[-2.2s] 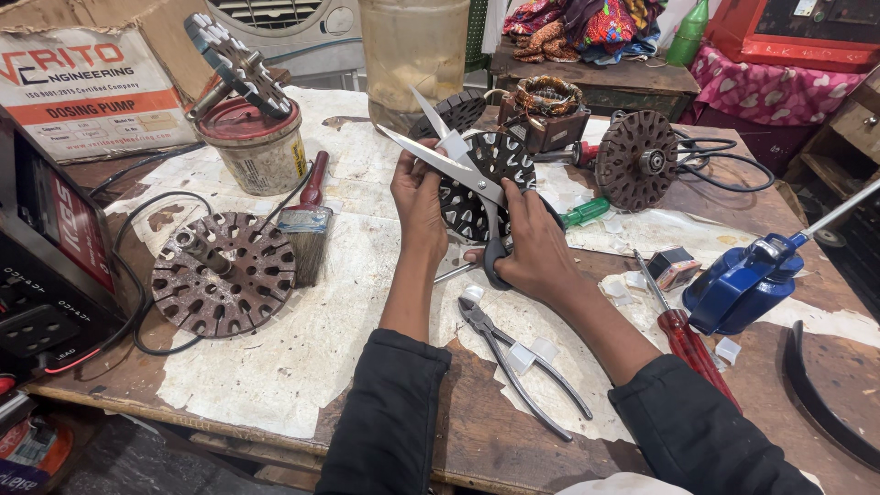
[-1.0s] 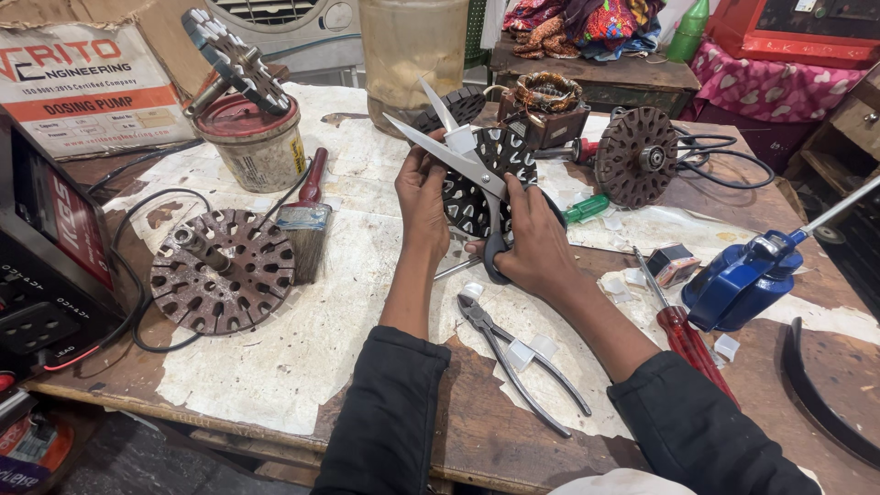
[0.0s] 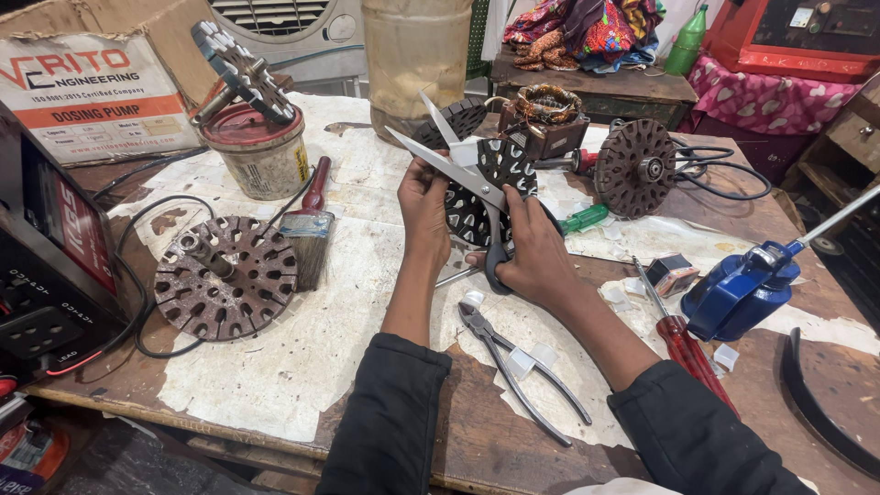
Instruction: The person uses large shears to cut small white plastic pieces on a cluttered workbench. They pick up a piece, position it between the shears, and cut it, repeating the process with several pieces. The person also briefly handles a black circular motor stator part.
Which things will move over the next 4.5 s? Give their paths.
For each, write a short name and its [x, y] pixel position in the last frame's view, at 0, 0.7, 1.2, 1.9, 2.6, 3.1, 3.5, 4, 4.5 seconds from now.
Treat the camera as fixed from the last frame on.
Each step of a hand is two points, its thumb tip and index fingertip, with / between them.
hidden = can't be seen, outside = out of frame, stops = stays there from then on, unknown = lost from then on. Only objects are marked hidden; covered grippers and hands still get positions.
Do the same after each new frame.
large shears with dark handles: [485, 190] [483, 194] [480, 193] [485, 189] [487, 188] [482, 191] [516, 188] [481, 206] [466, 213]
small white plastic piece: [463, 153] [465, 159] [462, 158] [452, 155] [454, 154] [407, 166] [412, 162] [408, 161] [416, 155]
left hand: [451, 165]/[445, 153] [447, 161]/[445, 159] [445, 164]/[442, 160] [438, 163]/[432, 149] [447, 166]/[445, 148] [402, 175]/[402, 162] [405, 165]/[404, 160] [407, 163]/[402, 156] [409, 168]/[411, 157]
right hand: [470, 262]/[512, 185] [474, 264]/[511, 186] [468, 267]/[508, 187] [474, 263]/[514, 183] [474, 256]/[518, 183] [472, 259]/[513, 181] [501, 218]/[495, 184] [575, 202]/[466, 243] [544, 205]/[457, 248]

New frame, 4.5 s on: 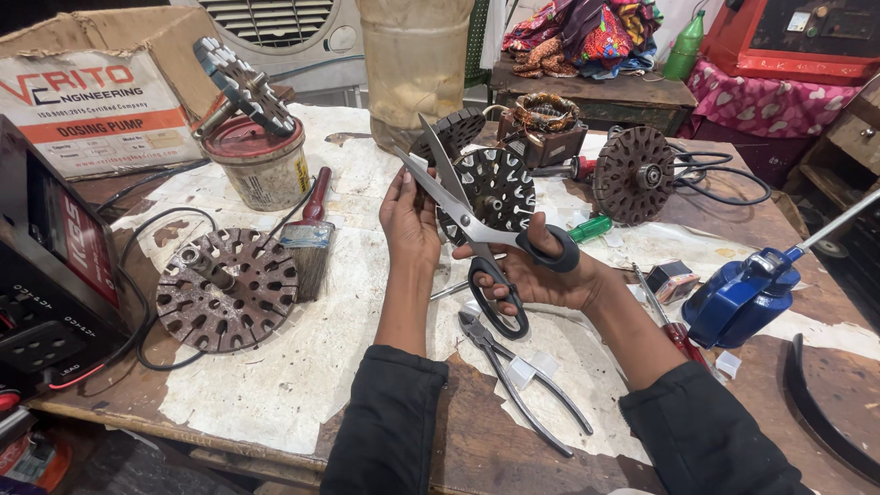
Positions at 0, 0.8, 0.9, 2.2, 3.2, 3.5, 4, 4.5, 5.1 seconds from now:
large shears with dark handles: [466, 221] [466, 217] [466, 215] [462, 221] [450, 218] stops
right hand: [544, 212]/[458, 256] [552, 207]/[457, 250] [552, 206]/[456, 250] [526, 222]/[460, 252] [510, 217]/[445, 253] [508, 221]/[446, 254] [522, 209]/[444, 256] [509, 213]/[442, 255] [516, 211]/[439, 255]

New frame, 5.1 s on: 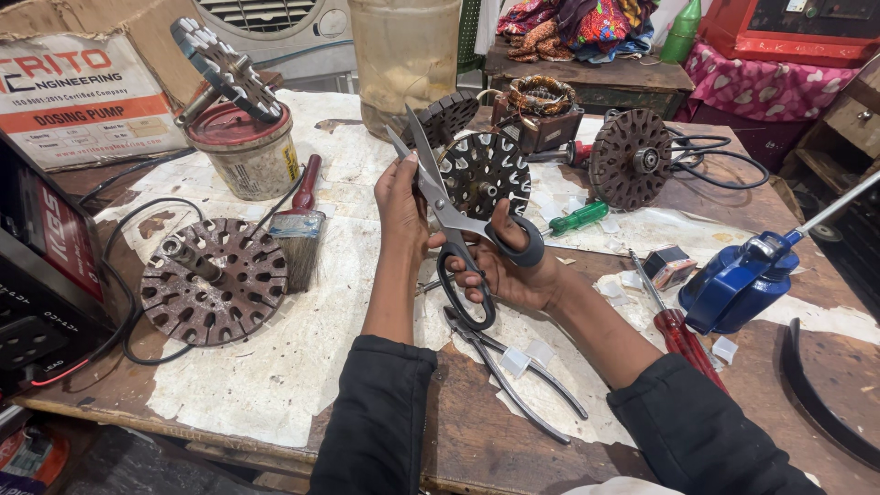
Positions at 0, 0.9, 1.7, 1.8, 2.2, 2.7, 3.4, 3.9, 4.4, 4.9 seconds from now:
left hand: [412, 155]/[422, 155] [417, 155]/[426, 156] [412, 151]/[429, 155] [411, 152]/[428, 156] [411, 154]/[427, 163] [408, 154]/[428, 155] [402, 164]/[405, 150] [401, 167]/[406, 152] stops

